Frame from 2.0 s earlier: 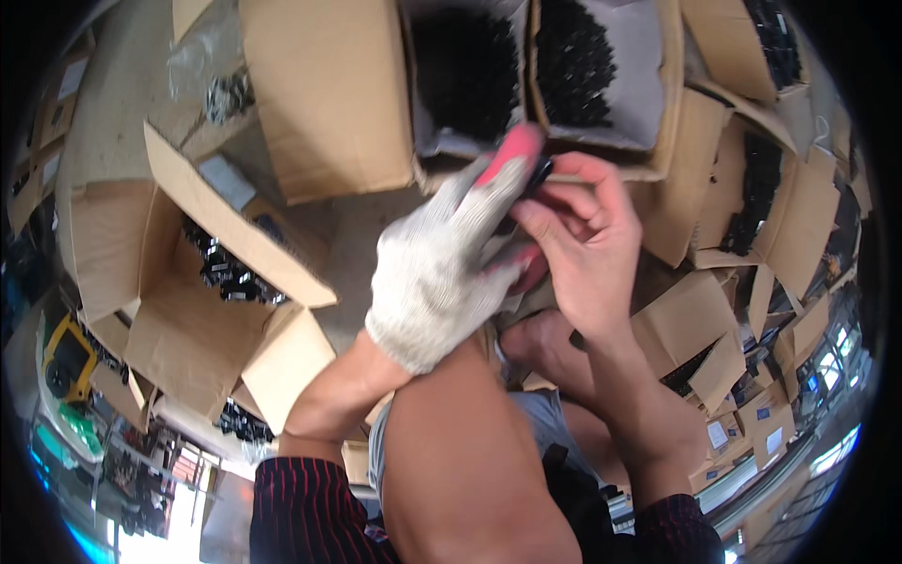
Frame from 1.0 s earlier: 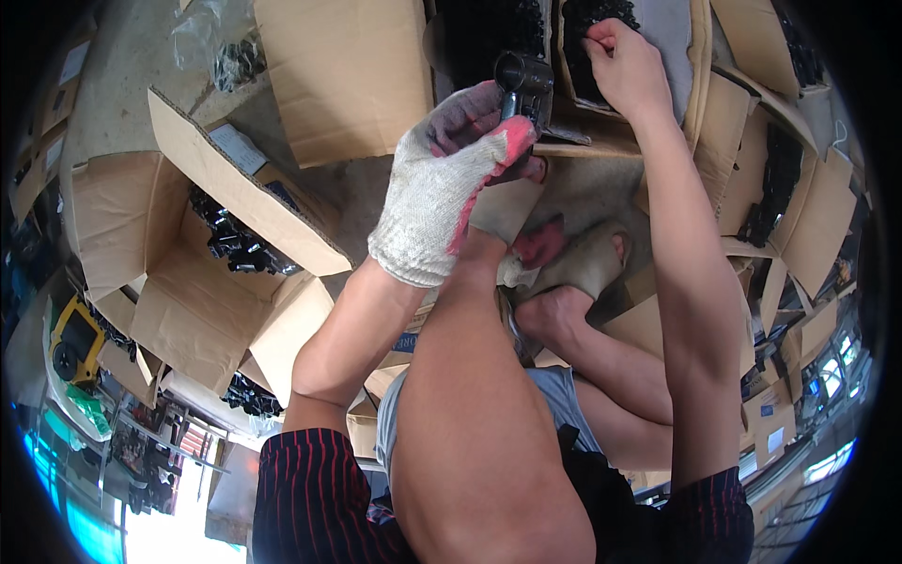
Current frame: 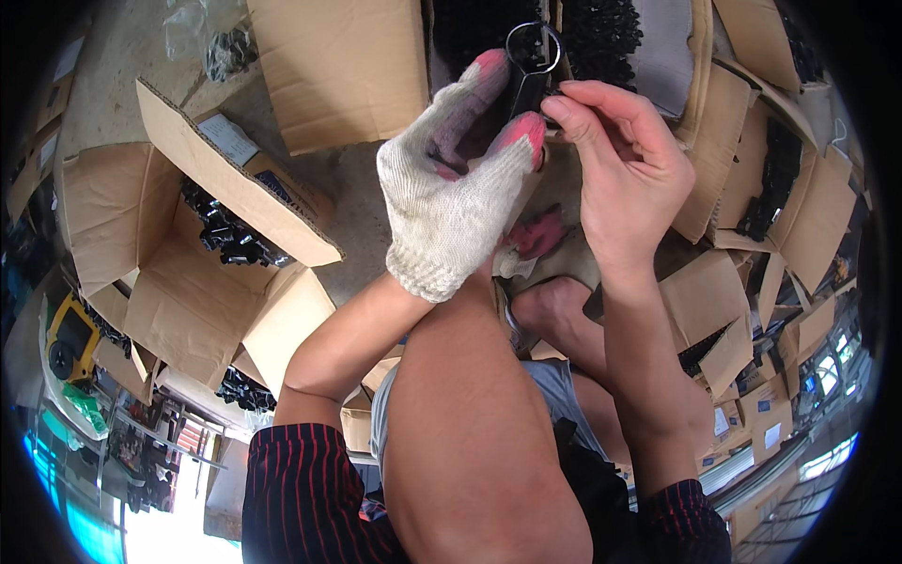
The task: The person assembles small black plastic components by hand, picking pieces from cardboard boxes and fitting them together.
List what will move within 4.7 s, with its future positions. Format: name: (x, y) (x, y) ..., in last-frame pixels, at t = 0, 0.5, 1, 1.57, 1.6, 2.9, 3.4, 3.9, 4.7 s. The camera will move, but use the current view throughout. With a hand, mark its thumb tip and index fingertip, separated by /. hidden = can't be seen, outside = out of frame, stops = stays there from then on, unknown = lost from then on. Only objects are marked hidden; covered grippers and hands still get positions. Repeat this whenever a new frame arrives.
black pipe clamp joint: (531, 78) (536, 79) (537, 79) (495, 90) (497, 90) hidden hidden hidden hidden
black pipe clamp joint: hidden hidden hidden hidden hidden hidden (761, 146) (646, 181) (574, 124)
left hand: (539, 131)/(491, 71) (543, 133)/(493, 73) (544, 121)/(496, 68) (503, 137)/(475, 81) (505, 137)/(477, 82) (203, 246)/(185, 235) (368, 196)/(278, 116) (631, 218)/(651, 135) (554, 166)/(538, 94)
right hand: (557, 96)/(565, 83) (552, 72)/(563, 100) (545, 99)/(562, 109) (545, 106)/(555, 120) (546, 103)/(556, 120) (759, 152)/(772, 155) (759, 157)/(766, 161) (662, 179)/(648, 163) (593, 125)/(590, 91)

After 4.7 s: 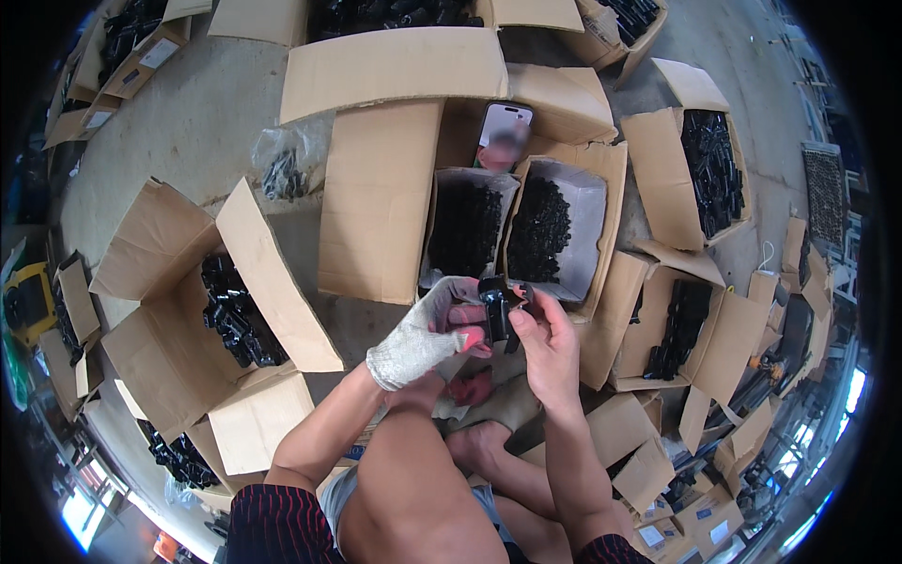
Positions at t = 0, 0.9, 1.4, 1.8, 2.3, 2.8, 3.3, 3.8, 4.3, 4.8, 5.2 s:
black pipe clamp joint: (500, 310) (486, 311) (487, 316) (482, 328) (440, 333) (440, 326) (440, 316) (459, 320) (468, 326) (473, 327) (460, 299)
small black bolt: hidden hidden hidden hidden hidden hidden (483, 289) (503, 318) (500, 323) (488, 338) hidden
left hand: (483, 335)/(482, 290) (493, 348)/(481, 268) (485, 354)/(478, 283) (477, 360)/(473, 298) (444, 345)/(429, 293) (443, 338)/(429, 290) (443, 330)/(426, 278) (459, 351)/(447, 289) (465, 367)/(457, 306) (473, 369)/(465, 308) (473, 323)/(448, 270)
right hand: (511, 312)/(516, 288) (496, 316)/(502, 286) (491, 326)/(502, 299) (476, 335)/(489, 313) (491, 238)/(488, 229) (457, 240)/(454, 233) (482, 297)/(482, 269) (501, 321)/(509, 309) (494, 335)/(514, 326) (491, 342)/(501, 331) (470, 343)/(481, 302)

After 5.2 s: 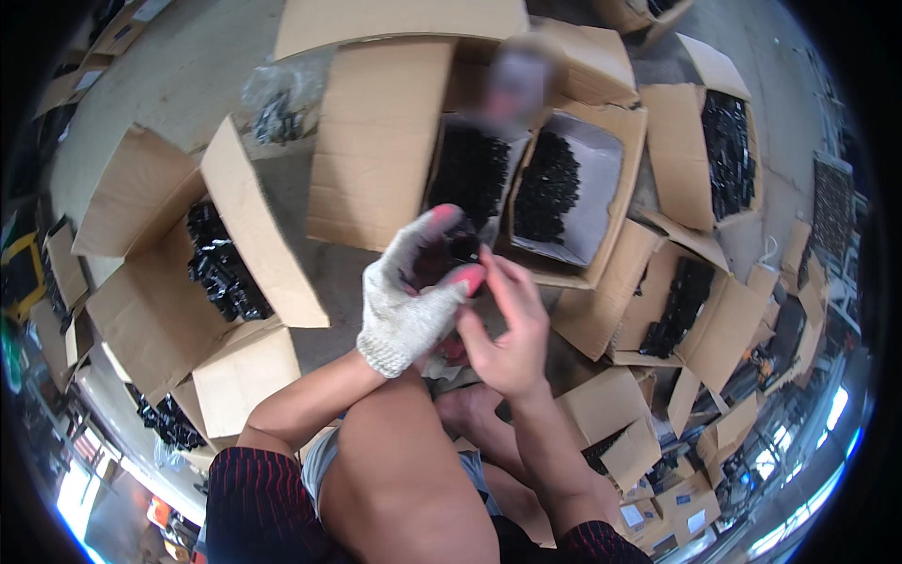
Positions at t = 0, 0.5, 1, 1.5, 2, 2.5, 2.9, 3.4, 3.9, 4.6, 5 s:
black pipe clamp joint: (462, 251) (480, 243) (476, 222) (477, 213) (478, 214) (481, 214) (483, 217) (487, 223) (507, 218) (489, 231) (395, 300)
left hand: (475, 278)/(451, 218) (473, 266)/(479, 247) (473, 238)/(477, 227) (474, 238)/(467, 233) (475, 242)/(467, 234) (482, 241)/(471, 233) (484, 243)/(472, 234) (487, 248)/(475, 235) (497, 249)/(484, 229) (485, 266)/(480, 245) (411, 318)/(395, 289)
right hand: (470, 300)/(485, 255) (488, 275)/(488, 250) (537, 200)/(541, 194) (508, 228)/(511, 217) (500, 226)/(503, 217) (503, 229)/(508, 219) (504, 232)/(509, 222) (495, 228)/(508, 233) (514, 231)/(521, 231) (485, 258)/(507, 255) (618, 258)/(607, 271)

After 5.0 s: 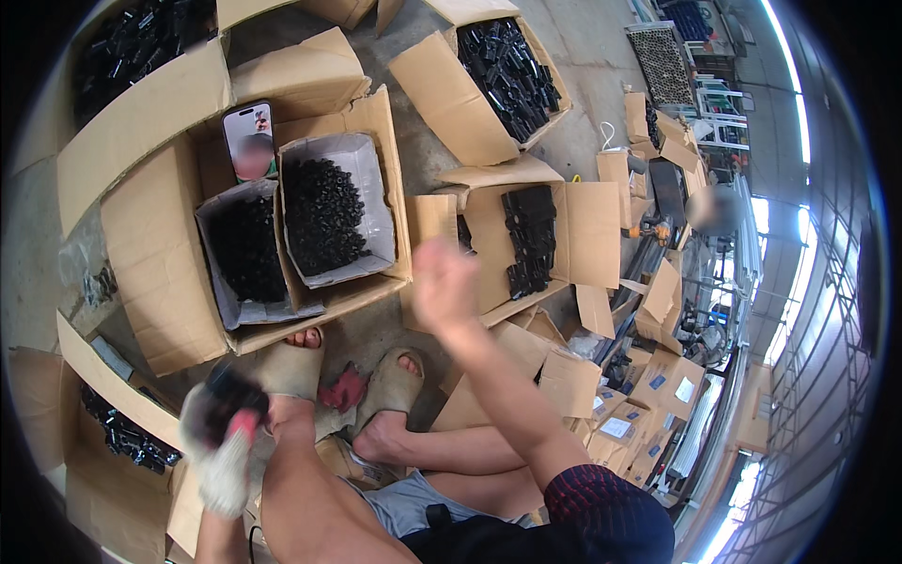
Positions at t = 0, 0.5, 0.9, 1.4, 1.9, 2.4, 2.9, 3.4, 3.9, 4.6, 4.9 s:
black pipe clamp joint: (230, 399) (148, 449) hidden hidden hidden hidden hidden hidden hidden hidden hidden
black pipe clamp joint: hidden hidden hidden (510, 219) (399, 324) (338, 327) (328, 338) (311, 349) (310, 369) (279, 379) (284, 385)
left hand: (247, 408)/(228, 389) (151, 436)/(147, 428) (151, 429)/(139, 417) (136, 417)/(88, 408) (379, 356)/(380, 295) (330, 355)/(328, 318) (324, 371)/(294, 300) (318, 395)/(294, 322) (323, 410)/(295, 338) (294, 422)/(266, 347) (302, 431)/(270, 355)
right hand: (412, 246)/(416, 260) (509, 212)/(529, 203) (512, 220)/(525, 203) (512, 228)/(520, 211) (401, 318)/(401, 295) (340, 312)/(339, 294) (348, 334)/(331, 302) (322, 356)/(312, 316) (310, 376)/(307, 338) (282, 394)/(275, 351) (286, 401)/(279, 354)

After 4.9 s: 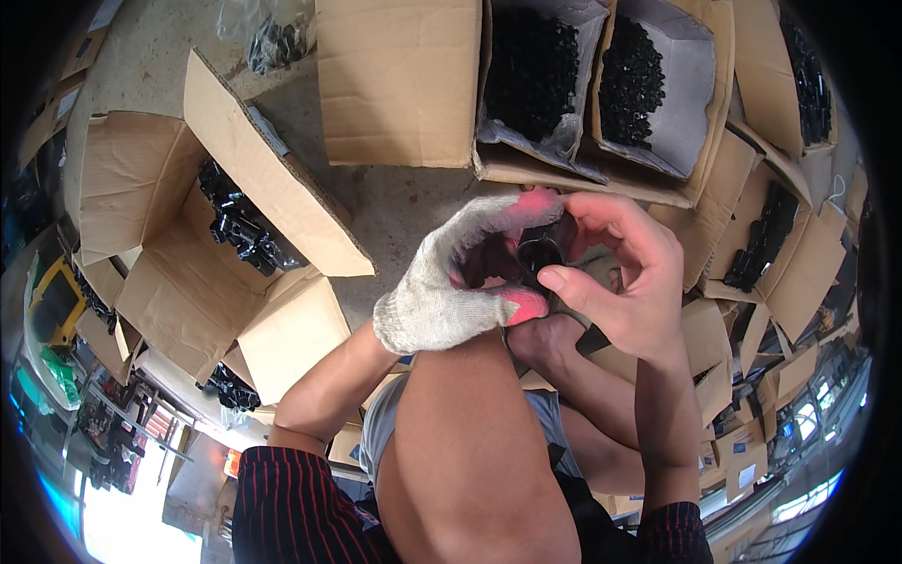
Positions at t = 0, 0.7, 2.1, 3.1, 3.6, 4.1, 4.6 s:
black pipe clamp joint: (543, 250) (538, 241) (547, 247) (557, 235) (552, 242) (488, 211) (479, 165)
left hand: (534, 319)/(531, 200) (537, 299)/(528, 191) (537, 307)/(533, 203) (534, 285)/(547, 192) (535, 291)/(540, 204) (491, 236)/(466, 151) (491, 183)/(439, 114)
right hand: (541, 272)/(560, 207) (546, 264)/(554, 200) (555, 265)/(563, 206) (572, 252)/(583, 194) (561, 261)/(573, 201) (520, 97)/(515, 85) (520, 108)/(540, 80)

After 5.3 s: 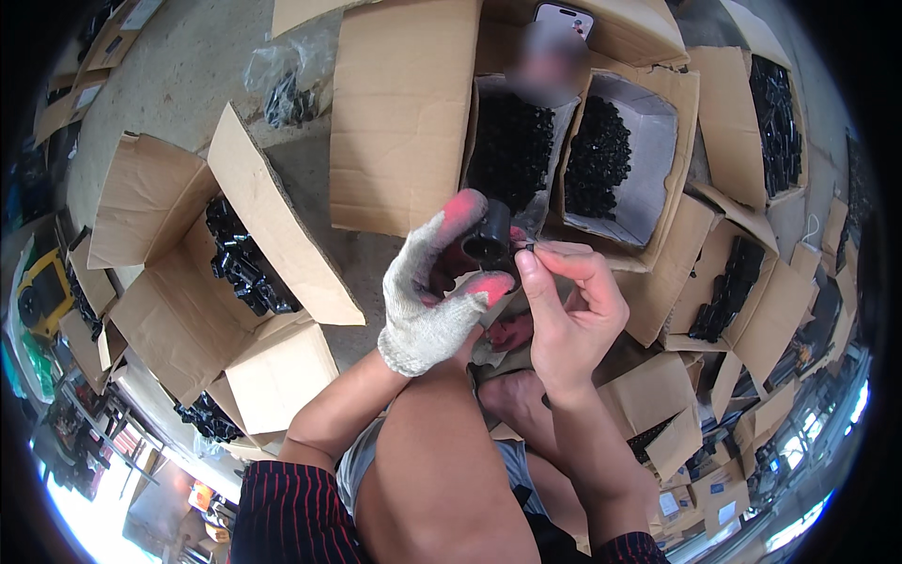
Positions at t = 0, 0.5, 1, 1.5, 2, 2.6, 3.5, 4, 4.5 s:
black pipe clamp joint: (489, 240) (509, 261) (492, 237) (505, 242) (517, 213) (530, 200) (535, 207) (530, 210) (527, 210)
small black bolt: (523, 244) (535, 268) hidden hidden hidden hidden hidden hidden hidden
left hand: (498, 289)/(457, 200) (506, 316)/(482, 230) (488, 265)/(468, 196) (494, 241)/(503, 227) (523, 241)/(516, 206) (535, 240)/(517, 205) (534, 246)/(513, 208) stops
right hand: (520, 258)/(533, 260) (523, 284)/(539, 280) (495, 279)/(505, 241) (544, 253)/(551, 221) (597, 186)/(595, 174) (543, 234)/(547, 219) (548, 230)/(561, 221) (535, 223)/(556, 233) (551, 230)/(563, 232)

